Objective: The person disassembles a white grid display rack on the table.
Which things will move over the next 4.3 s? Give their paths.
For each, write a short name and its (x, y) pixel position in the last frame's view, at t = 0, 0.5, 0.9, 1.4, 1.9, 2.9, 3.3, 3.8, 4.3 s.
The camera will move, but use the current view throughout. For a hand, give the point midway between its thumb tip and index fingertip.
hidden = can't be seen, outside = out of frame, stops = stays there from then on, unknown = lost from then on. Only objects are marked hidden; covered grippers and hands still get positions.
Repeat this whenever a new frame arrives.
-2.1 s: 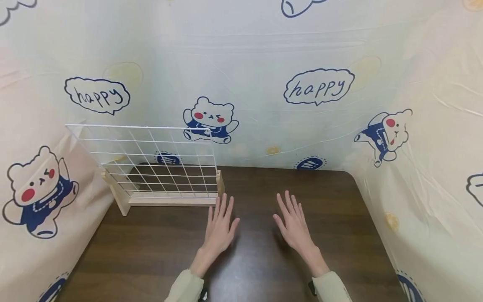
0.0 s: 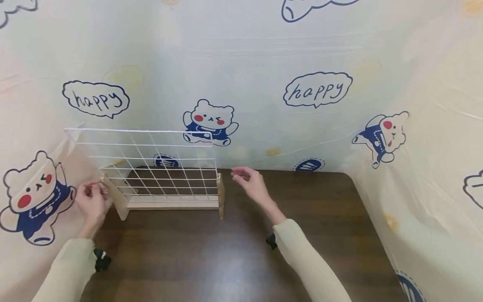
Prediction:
white wire grid panel: (159, 173) (159, 173) (159, 173) (159, 172) (158, 172) (158, 170) (157, 169) (156, 165) (155, 162)
left hand: (90, 184) (80, 160) (85, 157) (86, 157) (86, 157) (84, 153) (82, 150) (79, 145) (75, 142)
right hand: (226, 173) (207, 162) (203, 164) (202, 162) (202, 162) (201, 158) (201, 156) (201, 151) (200, 148)

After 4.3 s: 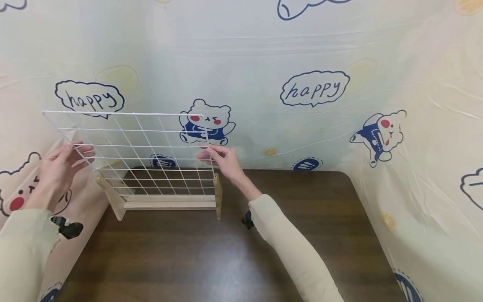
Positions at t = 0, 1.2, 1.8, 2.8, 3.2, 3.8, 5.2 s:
white wire grid panel: (150, 163) (145, 154) (146, 151) (140, 136) (136, 131) (131, 127) (156, 140)
left hand: (69, 143) (61, 131) (57, 127) (44, 106) (35, 100) (27, 93) (76, 110)
right hand: (196, 148) (193, 138) (194, 133) (190, 117) (189, 111) (186, 103) (214, 109)

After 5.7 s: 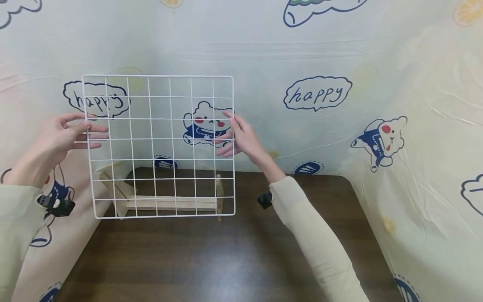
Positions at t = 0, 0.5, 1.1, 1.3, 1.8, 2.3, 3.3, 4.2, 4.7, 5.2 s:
white wire grid panel: (163, 149) (167, 152) (176, 156) (181, 160) (187, 163) (198, 167) (223, 173) (240, 181) (254, 184) (264, 188)
left hand: (86, 121) (92, 124) (101, 129) (106, 134) (114, 138) (128, 143) (156, 150) (177, 163) (190, 166) (199, 169)
right hand: (218, 114) (221, 128) (231, 131) (233, 133) (239, 137) (249, 143) (272, 153) (288, 161) (303, 168) (314, 171)

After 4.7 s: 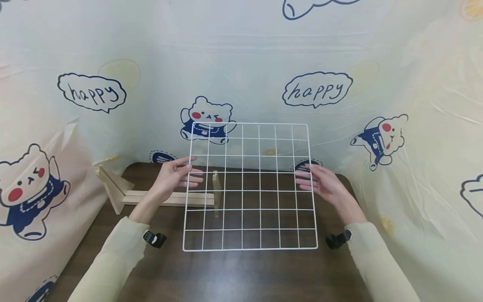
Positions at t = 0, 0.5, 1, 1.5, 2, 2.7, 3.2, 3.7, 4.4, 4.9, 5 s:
white wire grid panel: (251, 181) (260, 185) (270, 189) (283, 194) (291, 200) (296, 205) (293, 207) (290, 209) stops
left hand: (186, 162) (196, 165) (206, 168) (221, 172) (230, 177) (238, 188) (239, 190) (237, 194) stops
right hand: (300, 166) (312, 168) (320, 172) (332, 182) (339, 191) (338, 193) (334, 199) (329, 200) (326, 204) stops

